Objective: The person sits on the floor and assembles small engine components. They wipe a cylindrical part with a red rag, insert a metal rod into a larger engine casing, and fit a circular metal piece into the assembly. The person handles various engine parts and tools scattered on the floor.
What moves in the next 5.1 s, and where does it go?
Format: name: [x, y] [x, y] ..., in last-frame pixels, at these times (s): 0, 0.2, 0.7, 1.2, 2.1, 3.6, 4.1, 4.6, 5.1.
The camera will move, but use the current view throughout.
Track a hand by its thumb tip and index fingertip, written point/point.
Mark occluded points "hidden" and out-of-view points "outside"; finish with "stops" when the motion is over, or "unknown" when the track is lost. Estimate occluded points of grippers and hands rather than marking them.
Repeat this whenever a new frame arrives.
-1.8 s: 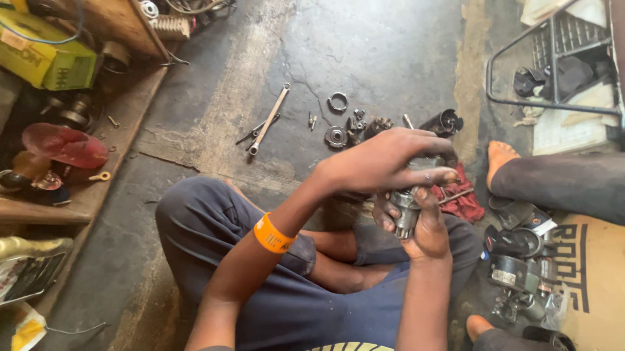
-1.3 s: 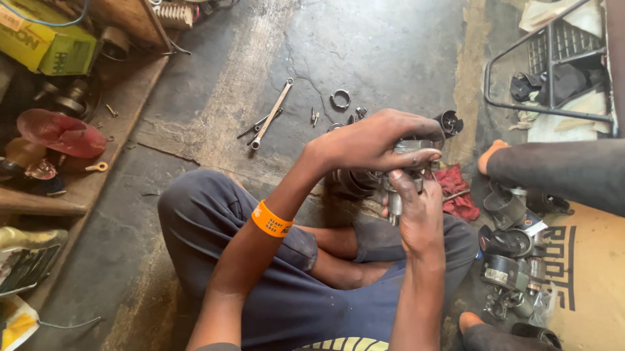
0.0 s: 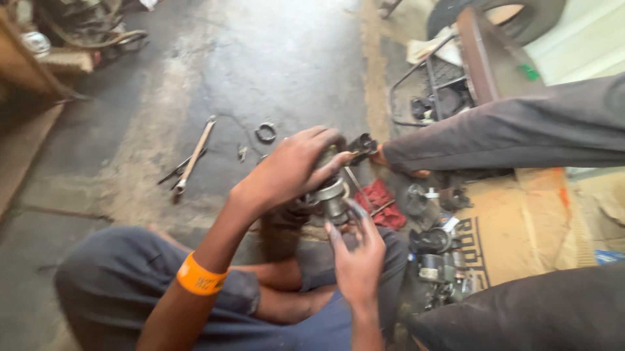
starter drive shaft with pinion gear: [330, 189] [327, 196] [350, 222] [319, 187] [334, 196] [336, 208] [320, 194] [325, 187] [332, 188]
left hand: [347, 161]/[341, 144] [347, 173]/[343, 155] [368, 209]/[376, 184] [337, 167]/[340, 154] [356, 168]/[353, 147] [361, 191]/[363, 158] [343, 167]/[339, 154] [344, 157]/[337, 144] [354, 160]/[347, 141]
right hand: [332, 227]/[343, 209] [353, 223]/[340, 208] [358, 214]/[337, 209] [322, 184]/[313, 194] [352, 216]/[321, 220] [334, 204]/[320, 198] [335, 197]/[315, 203] [331, 209]/[324, 204] [343, 214]/[339, 202]

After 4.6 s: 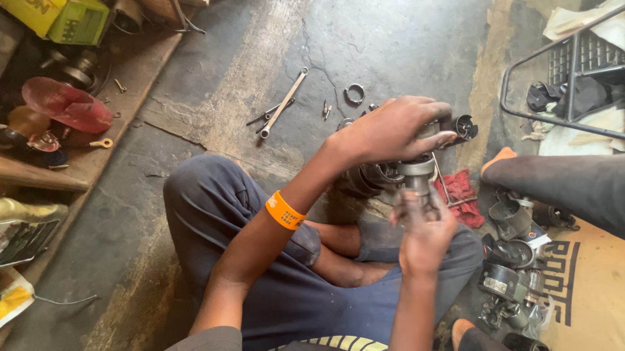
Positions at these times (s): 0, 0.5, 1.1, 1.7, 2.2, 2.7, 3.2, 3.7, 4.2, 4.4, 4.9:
starter drive shaft with pinion gear: [418, 167] [427, 169] [436, 166] [441, 177] [444, 186] [442, 183] [445, 182] [441, 178] [430, 167] [437, 162] [434, 167]
left hand: [454, 138]/[447, 122] [468, 144]/[463, 120] [469, 134]/[464, 119] [474, 149]/[473, 128] [477, 159]/[482, 135] [475, 155]/[482, 130] [478, 153]/[481, 131] [471, 147]/[471, 125] [463, 133]/[457, 115] [468, 129]/[459, 117] [474, 145]/[468, 128]
right hand: [418, 192]/[411, 184] [430, 201]/[428, 186] [431, 203]/[442, 186] [462, 205]/[437, 190] [458, 202]/[441, 232] [470, 203]/[432, 193] [445, 214]/[462, 190] [452, 212]/[442, 196] [452, 188]/[421, 184] [445, 182]/[447, 167] [429, 191]/[432, 176]

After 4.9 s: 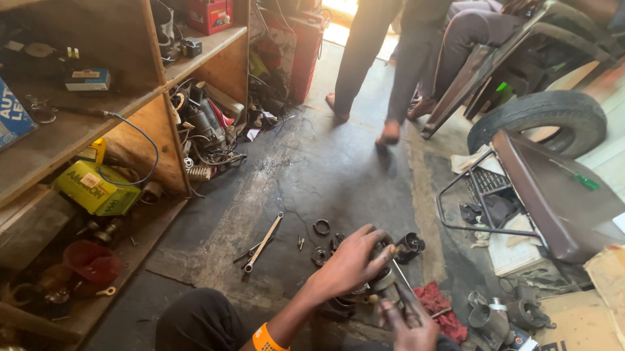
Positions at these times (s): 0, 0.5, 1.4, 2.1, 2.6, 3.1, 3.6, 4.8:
starter drive shaft with pinion gear: [382, 277] [385, 286] [386, 284] [388, 280] [385, 283] [388, 285] [384, 287] [381, 297]
left hand: [392, 252]/[388, 242] [394, 256]/[389, 249] [395, 256]/[389, 248] [392, 251]/[387, 240] [392, 252]/[388, 245] [394, 255]/[392, 247] [398, 264]/[398, 249] [399, 279]/[402, 270]
right hand: [392, 303]/[391, 288] [410, 302]/[399, 293] [393, 313]/[401, 299] [389, 317]/[407, 296] [412, 305]/[393, 292] [416, 307]/[389, 333] [400, 325]/[394, 295] [387, 296]/[375, 296]

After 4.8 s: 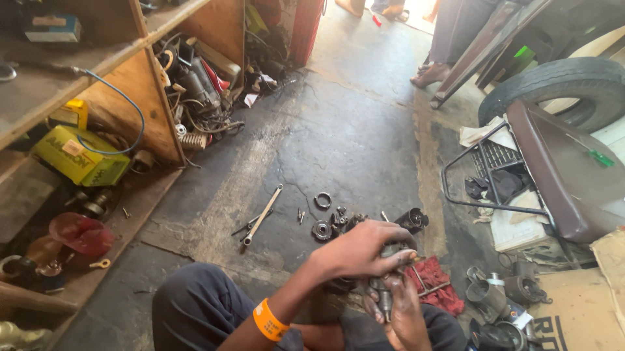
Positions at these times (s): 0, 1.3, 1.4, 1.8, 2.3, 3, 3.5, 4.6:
starter drive shaft with pinion gear: [387, 276] [386, 270] [382, 271] [383, 268] [389, 276] [399, 283] [358, 209] [365, 211]
left hand: [409, 260]/[412, 250] [410, 250]/[420, 227] [410, 250]/[420, 224] [410, 246]/[416, 220] [419, 247]/[414, 232] [422, 264]/[418, 239] [345, 173]/[340, 159] [358, 179]/[352, 164]
right hand: [393, 274]/[380, 273] [399, 267]/[377, 276] [400, 268]/[377, 275] [401, 262]/[376, 271] [403, 283]/[375, 289] [384, 295]/[381, 296] [411, 273]/[413, 258] [380, 229]/[375, 216]

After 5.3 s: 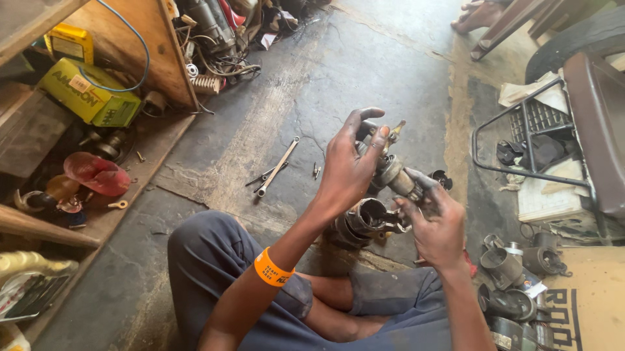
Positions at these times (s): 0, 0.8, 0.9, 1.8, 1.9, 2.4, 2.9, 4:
starter drive shaft with pinion gear: [389, 170] [398, 182] [401, 188] [399, 204] [404, 202] [429, 198] [431, 214] hidden
left hand: [386, 130]/[381, 114] [403, 146]/[399, 126] [409, 152]/[404, 129] [420, 190]/[417, 153] [422, 190]/[420, 157] [389, 171]/[380, 136] [324, 231]/[319, 214] [319, 243]/[312, 230]
right hand: [403, 195]/[405, 175] [419, 209]/[415, 186] [432, 202]/[407, 193] [382, 219]/[386, 216] [386, 222]/[390, 213] [435, 199]/[422, 209] [462, 202]/[434, 208] [426, 235]/[435, 234]

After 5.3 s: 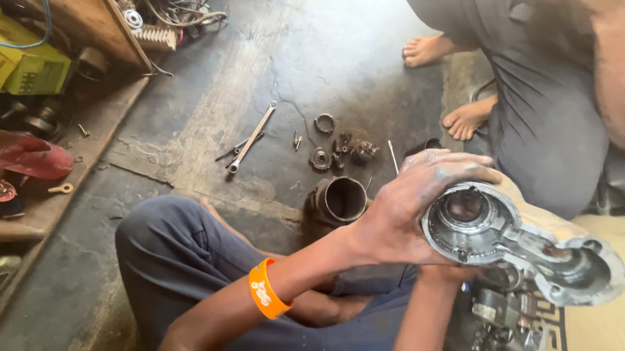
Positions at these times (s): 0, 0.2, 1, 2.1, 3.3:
cast aluminium starter housing: [508, 237] [461, 235] [401, 198] [367, 172] [368, 174]
left hand: [474, 247]/[477, 172] [440, 251]/[439, 182] [393, 223]/[383, 154] [382, 197]/[361, 152] [384, 199]/[362, 152]
right hand: [498, 223]/[475, 179] [447, 211]/[424, 176] [415, 212]/[390, 180] [396, 205]/[365, 190] [400, 207]/[362, 191]

